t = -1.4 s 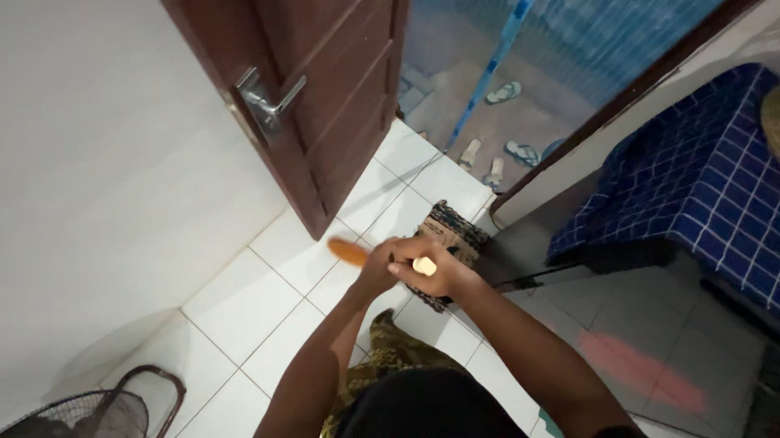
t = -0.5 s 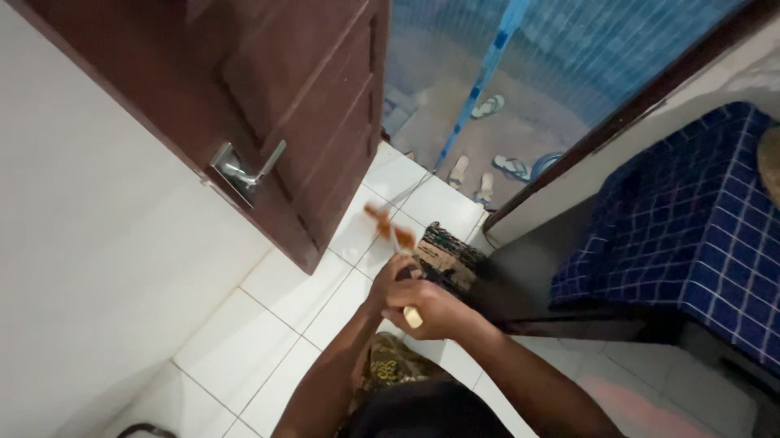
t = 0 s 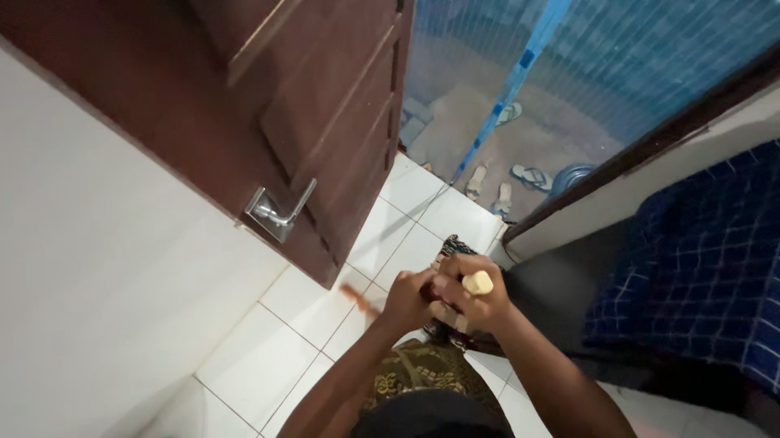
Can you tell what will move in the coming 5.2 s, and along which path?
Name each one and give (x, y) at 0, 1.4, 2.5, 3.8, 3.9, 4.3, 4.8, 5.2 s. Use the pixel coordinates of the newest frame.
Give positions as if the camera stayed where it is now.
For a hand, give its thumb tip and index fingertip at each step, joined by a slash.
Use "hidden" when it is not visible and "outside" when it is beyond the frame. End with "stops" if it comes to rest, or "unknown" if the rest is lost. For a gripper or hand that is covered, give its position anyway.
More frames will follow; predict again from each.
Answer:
broom with orange bristles: (364, 304) (419, 275) outside outside outside outside outside outside
left hand: (443, 298)/(443, 280) (477, 268)/(461, 261) outside (260, 415)/(259, 425) (239, 408)/(234, 417) (207, 346)/(203, 348) (216, 372)/(208, 374) (209, 378)/(200, 383)
right hand: (440, 286)/(453, 290) (481, 266)/(493, 266) outside (217, 422)/(234, 412) (186, 409)/(204, 402) (156, 411)/(174, 390) (165, 425)/(175, 409) outside

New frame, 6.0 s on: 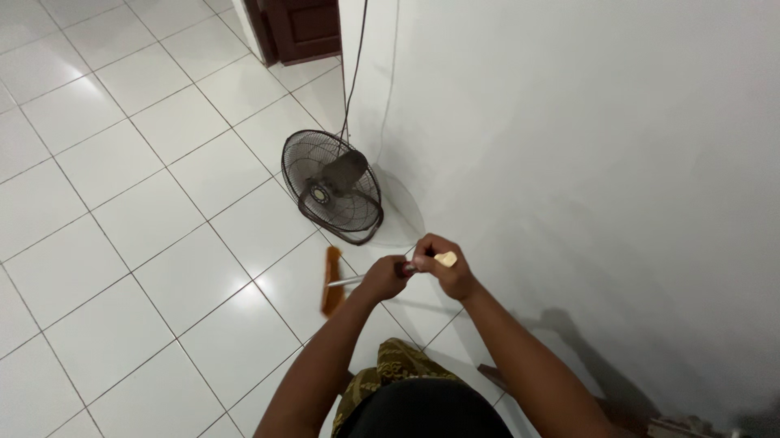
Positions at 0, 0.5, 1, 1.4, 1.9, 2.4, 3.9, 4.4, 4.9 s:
broom with orange bristles: (331, 283) (301, 282) (298, 294) (226, 284) (225, 315) (142, 287) (248, 211) (169, 182) (203, 214)
left hand: (411, 274)/(407, 271) (405, 280)/(401, 277) (371, 289)/(366, 282) (326, 285)/(320, 280) (322, 296)/(322, 271) (273, 300)/(268, 287) (329, 207)/(324, 194) (284, 209)/(278, 200) (285, 197)/(283, 191)
right hand: (419, 260)/(421, 262) (430, 262)/(429, 279) (356, 279)/(358, 289) (314, 283)/(318, 292) (300, 274)/(306, 291) (259, 322)/(266, 321) (305, 187)/(313, 193) (298, 222)/(308, 217) (268, 184)/(271, 185)

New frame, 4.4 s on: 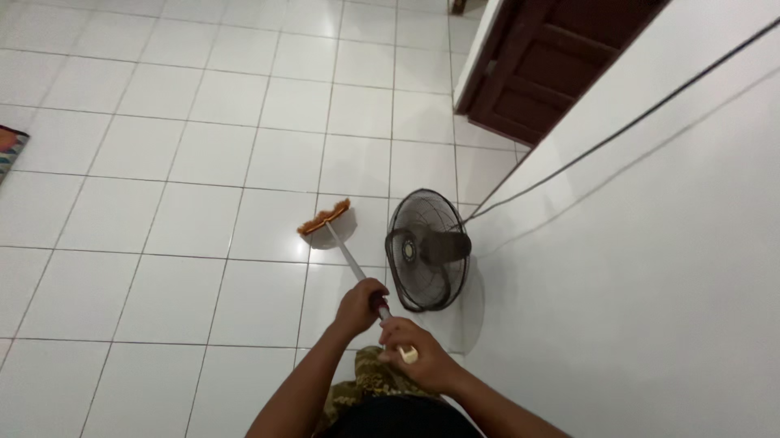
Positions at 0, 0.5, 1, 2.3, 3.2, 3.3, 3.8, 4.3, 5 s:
broom with orange bristles: (327, 220) (325, 274) (266, 230) (106, 353) (123, 387) (121, 386) (91, 307) (58, 316) (28, 290)
left hand: (382, 299)/(385, 289) (391, 304)/(395, 297) (328, 297)/(330, 285) (213, 371)/(202, 352) (222, 398)/(216, 382) (217, 390)/(216, 377) (197, 331)/(188, 317) (84, 347)/(69, 335) (12, 392)/(16, 383)
right hand: (382, 354)/(392, 354) (388, 317)/(390, 317) (310, 346)/(320, 340) outside/(135, 425) outside outside (134, 385)/(135, 376) (153, 371)/(137, 339) (103, 340)/(103, 332)

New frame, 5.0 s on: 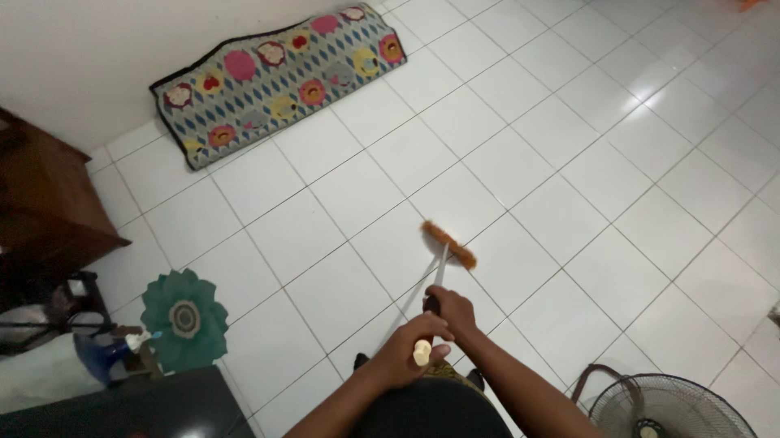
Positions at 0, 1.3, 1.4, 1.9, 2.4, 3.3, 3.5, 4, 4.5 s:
broom with orange bristles: (448, 245) (366, 253) (369, 237) (347, 199) (352, 167) (370, 126) (377, 122) (373, 111) (380, 112)
left hand: (447, 348)/(448, 341) (358, 322)/(366, 310) (355, 309)/(362, 295) (323, 237)/(330, 232) (340, 191)/(345, 187) (327, 186)/(333, 185) (322, 184)/(328, 183) (314, 182)/(319, 181) (317, 177)/(322, 176)
right hand: (430, 302)/(428, 292) (355, 304)/(356, 295) (355, 293)/(356, 283) (314, 248)/(318, 241) (326, 219)/(334, 212) (323, 182)/(332, 184) (324, 180)/(334, 183) (324, 176)/(328, 180) (337, 172)/(334, 177)

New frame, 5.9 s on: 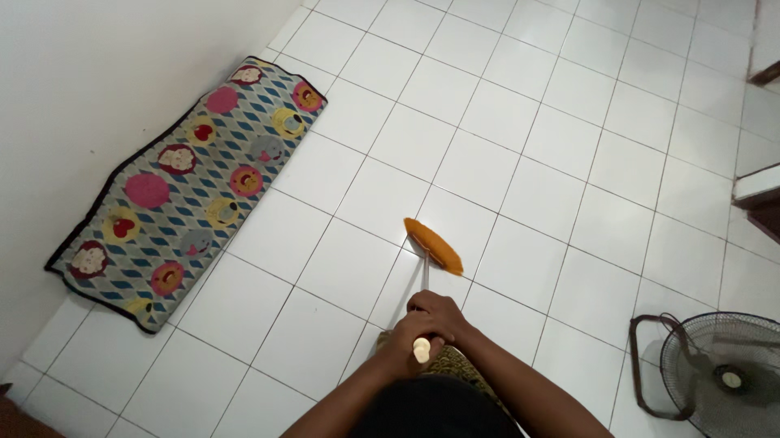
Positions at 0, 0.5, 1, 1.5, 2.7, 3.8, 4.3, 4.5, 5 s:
broom with orange bristles: (430, 249) (461, 193) (463, 161) (458, 139) (445, 134) (459, 104) (440, 153) (451, 155) (500, 123)
left hand: (440, 345)/(449, 339) (465, 289)/(472, 286) (474, 243)/(481, 239) (453, 228)/(464, 220) (421, 206)/(427, 205) (415, 212)/(427, 208) (431, 184)/(439, 177) (431, 194)/(438, 188) (434, 217)/(439, 211)
right hand: (413, 319)/(413, 311) (430, 271)/(433, 267) (437, 239)/(437, 229) (430, 219)/(430, 210) (406, 205)/(405, 206) (412, 195)/(415, 190) (404, 206)/(417, 211) (410, 203)/(417, 208) (434, 200)/(436, 198)

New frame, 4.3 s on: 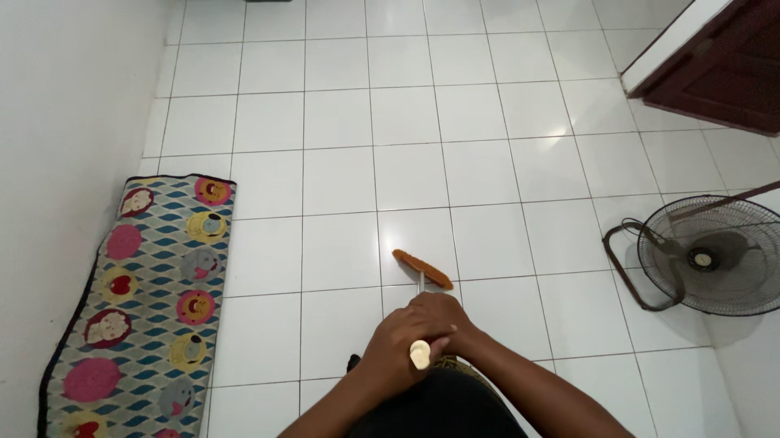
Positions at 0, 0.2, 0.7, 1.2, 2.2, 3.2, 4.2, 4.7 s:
broom with orange bristles: (422, 270) (427, 254) (457, 195) (465, 276) (446, 231) (252, 353) (377, 190) (441, 145)
left hand: (449, 341)/(452, 328) (443, 331)/(446, 319) (456, 345)/(454, 330) (481, 338)/(480, 320) (460, 313)/(463, 303) (328, 371)/(333, 358) (379, 266)/(381, 259) (439, 213)/(444, 206)
right hand: (409, 330)/(424, 327) (408, 314)/(417, 314) (430, 297)/(430, 294) (437, 304)/(450, 311) (409, 297)/(414, 295) (292, 369)/(288, 369) (358, 252)/(361, 249) (413, 211)/(416, 211)

